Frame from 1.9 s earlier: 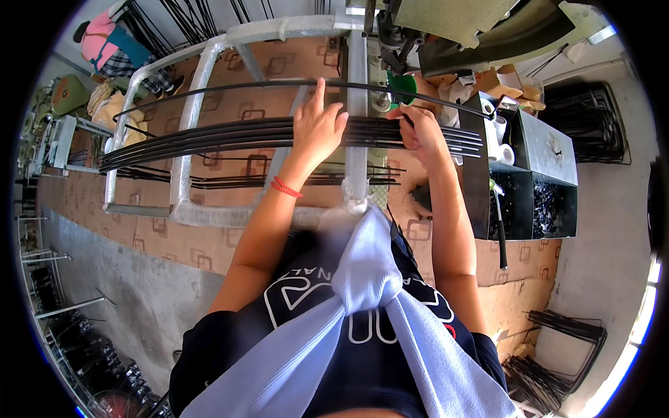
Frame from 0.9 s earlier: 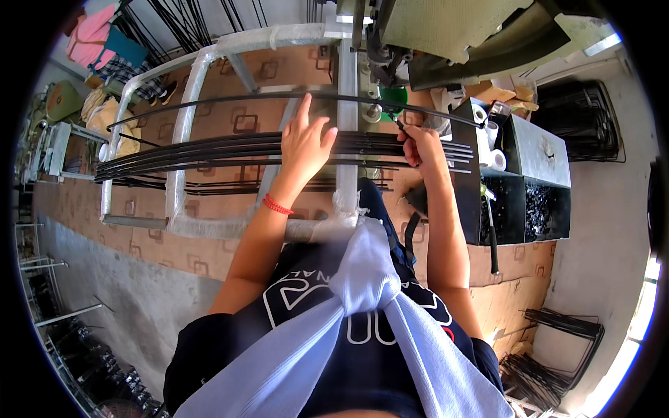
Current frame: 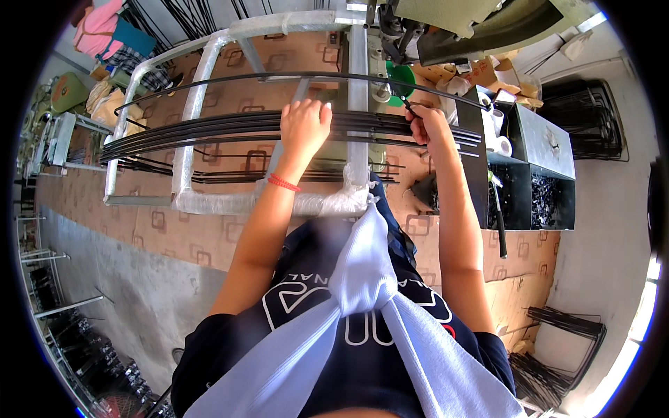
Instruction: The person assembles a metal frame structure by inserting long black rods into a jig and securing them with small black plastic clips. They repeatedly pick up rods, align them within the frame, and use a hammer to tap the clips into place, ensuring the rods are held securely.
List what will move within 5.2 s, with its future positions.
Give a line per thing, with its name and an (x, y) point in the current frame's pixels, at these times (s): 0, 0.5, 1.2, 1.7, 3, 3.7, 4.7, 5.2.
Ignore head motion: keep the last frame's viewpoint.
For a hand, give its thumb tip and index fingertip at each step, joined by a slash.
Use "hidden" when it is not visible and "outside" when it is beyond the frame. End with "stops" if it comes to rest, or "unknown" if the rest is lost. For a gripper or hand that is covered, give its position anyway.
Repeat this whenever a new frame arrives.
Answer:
long black bent rod: (298, 74) (298, 74) (298, 74) (298, 74) (298, 74) (298, 74) (298, 74) (300, 59)
black clip with metal link: (409, 107) (409, 110) (407, 103) (408, 108) (404, 102) (405, 102) (408, 96) (417, 79)
left hand: (327, 105)/(318, 113) (328, 105)/(318, 113) (325, 104)/(324, 108) (316, 59)/(312, 60) (300, 45)/(325, 36) (304, 41)/(332, 34) (272, 116)/(275, 107) (265, 70)/(258, 61)
right hand: (415, 107)/(411, 118) (413, 106)/(411, 121) (418, 111)/(415, 124) (419, 115)/(415, 128) (415, 110)/(413, 124) (417, 113)/(414, 127) (416, 98)/(414, 113) (425, 78)/(419, 86)

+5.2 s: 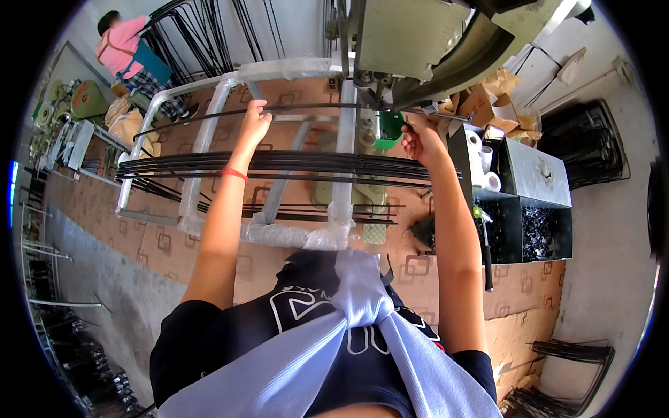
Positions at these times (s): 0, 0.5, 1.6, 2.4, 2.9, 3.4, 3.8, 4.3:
long black bent rod: (298, 106) (293, 90) (298, 78) stops
long black bent rod: hidden hidden (294, 127) (293, 126) (317, 123) stops
left hand: (268, 114)/(263, 104) (254, 100)/(256, 94) (350, 130)/(345, 126) (350, 129)/(345, 124) (396, 182)/(404, 177) (476, 207)/(480, 207) (470, 208)/(475, 208) (506, 211)/(510, 202)
right hand: (411, 122)/(404, 130) (426, 145)/(425, 142) (424, 132)/(426, 131) (416, 131)/(418, 130) (496, 194)/(494, 188) (478, 249)/(482, 241) (493, 246)/(491, 239) (513, 209)/(517, 205)

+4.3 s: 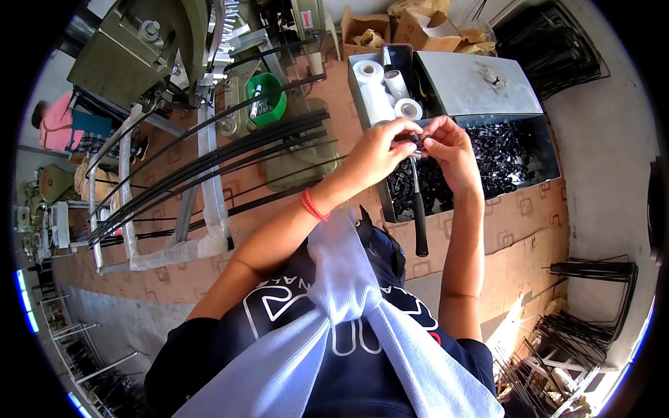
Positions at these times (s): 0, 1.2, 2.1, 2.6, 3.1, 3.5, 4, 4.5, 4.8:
hammer with green tip and black grip: (417, 194) (417, 194) (415, 192) (399, 139) (380, 128) (397, 139) (386, 139) (379, 140) (416, 136)
small black plastic clip: (414, 139) (345, 68) (343, 68) (345, 73) (347, 75) (349, 76) (341, 79) stops
left hand: (412, 146)/(416, 132) (322, 81)/(324, 75) (338, 82)/(333, 78) (338, 85)/(333, 80) (337, 86)/(334, 80) (338, 86)/(334, 79) (339, 84)/(334, 80) (338, 84)/(334, 80) (321, 90)/(322, 74)
right hand: (426, 139)/(432, 131) (337, 74)/(339, 72) (411, 189)/(416, 195) (408, 134)/(393, 129) (384, 117)/(369, 112) (402, 131)/(386, 125) (391, 130)/(376, 126) (387, 133)/(375, 128) (423, 127)/(412, 117)

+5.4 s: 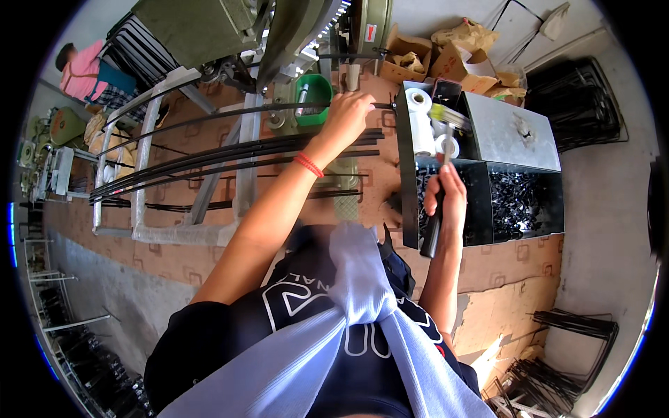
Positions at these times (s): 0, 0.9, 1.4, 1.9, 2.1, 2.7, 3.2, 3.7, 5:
long black bent rod: (214, 117) (226, 109) (214, 114) (217, 114) (217, 114) (217, 114) (217, 114) (217, 114) (210, 117)
hammer with green tip and black grip: (443, 178) (449, 228) (436, 230) stops
black clip with metal link: hidden hidden hidden hidden hidden (383, 167) (292, 154) (283, 170) (290, 122)
left hand: (367, 107)/(369, 105) (389, 118)/(385, 98) (394, 130)/(387, 98) (419, 173)/(428, 171) (430, 197)/(438, 196) (375, 181)/(369, 177) (294, 169)/(284, 160) (264, 172)/(262, 168) (262, 135)/(245, 111)
right hand: (443, 167)/(433, 158) (448, 220)/(443, 228) (489, 209)/(488, 209) (498, 202)/(501, 201) (506, 198)/(507, 199) (385, 172)/(384, 176) (295, 158)/(297, 159) (285, 176)/(282, 166) (292, 125)/(293, 133)

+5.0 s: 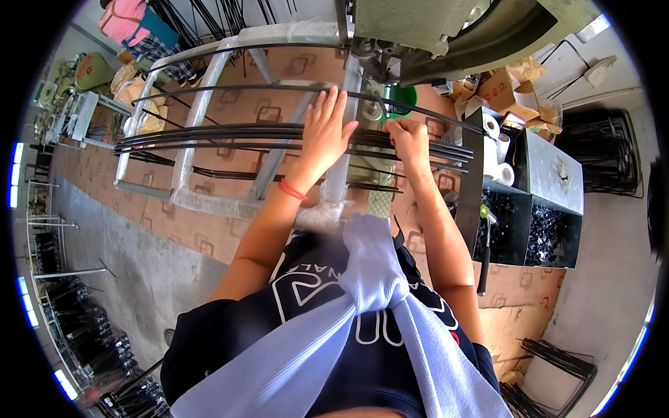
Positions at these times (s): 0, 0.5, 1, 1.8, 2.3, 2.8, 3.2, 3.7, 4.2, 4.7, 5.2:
long black bent rod: (298, 88) (302, 87) (294, 84) (294, 84) (294, 84) (299, 85) (304, 83) (282, 72) (294, 43) stops
small black plastic clip: (481, 132) (481, 132) (481, 132) (481, 132) (481, 132) (488, 125) (490, 122) hidden hidden hidden hidden
black clip with metal link: (388, 118) (391, 117) (400, 121) (402, 120) (424, 112) (419, 113) (424, 111) (428, 100) hidden hidden hidden
left hand: (354, 123)/(342, 94) (343, 130)/(336, 102) (327, 150)/(322, 119) (324, 152)/(308, 116) (317, 146)/(307, 120) (263, 85)/(248, 87) (259, 80)/(257, 81) (235, 74)/(230, 75) (244, 50)/(238, 52) (315, 104)/(318, 98) (329, 119)/(326, 120)
right hand: (392, 122)/(387, 130) (399, 123)/(397, 131) (406, 126)/(406, 133) (408, 126)/(407, 132) (436, 120)/(433, 128) (428, 106)/(423, 115) (437, 109)/(428, 111) (454, 94)/(446, 94) (465, 74)/(460, 72) (433, 117)/(429, 117) (441, 142)/(443, 143)

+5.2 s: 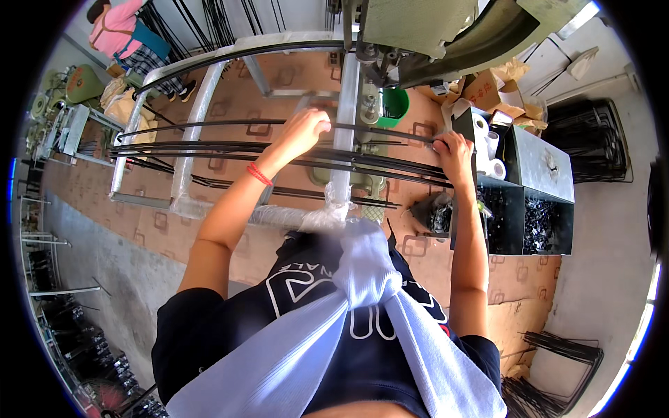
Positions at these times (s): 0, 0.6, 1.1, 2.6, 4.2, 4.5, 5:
long black bent rod: (280, 121) (288, 92) (288, 95) (266, 89) (271, 103) (263, 101) (282, 100)
left hand: (328, 124)/(324, 125) (335, 91)/(332, 94) (329, 94)/(327, 96) (333, 90)/(336, 90) (294, 108)/(295, 106) (282, 102)/(283, 100) (315, 103)/(314, 100)
right hand: (435, 142)/(437, 142) (441, 105)/(442, 106) (436, 107)/(436, 108) (437, 110)/(440, 109) (414, 144)/(422, 157) (405, 133)/(413, 145) (429, 125)/(436, 129)

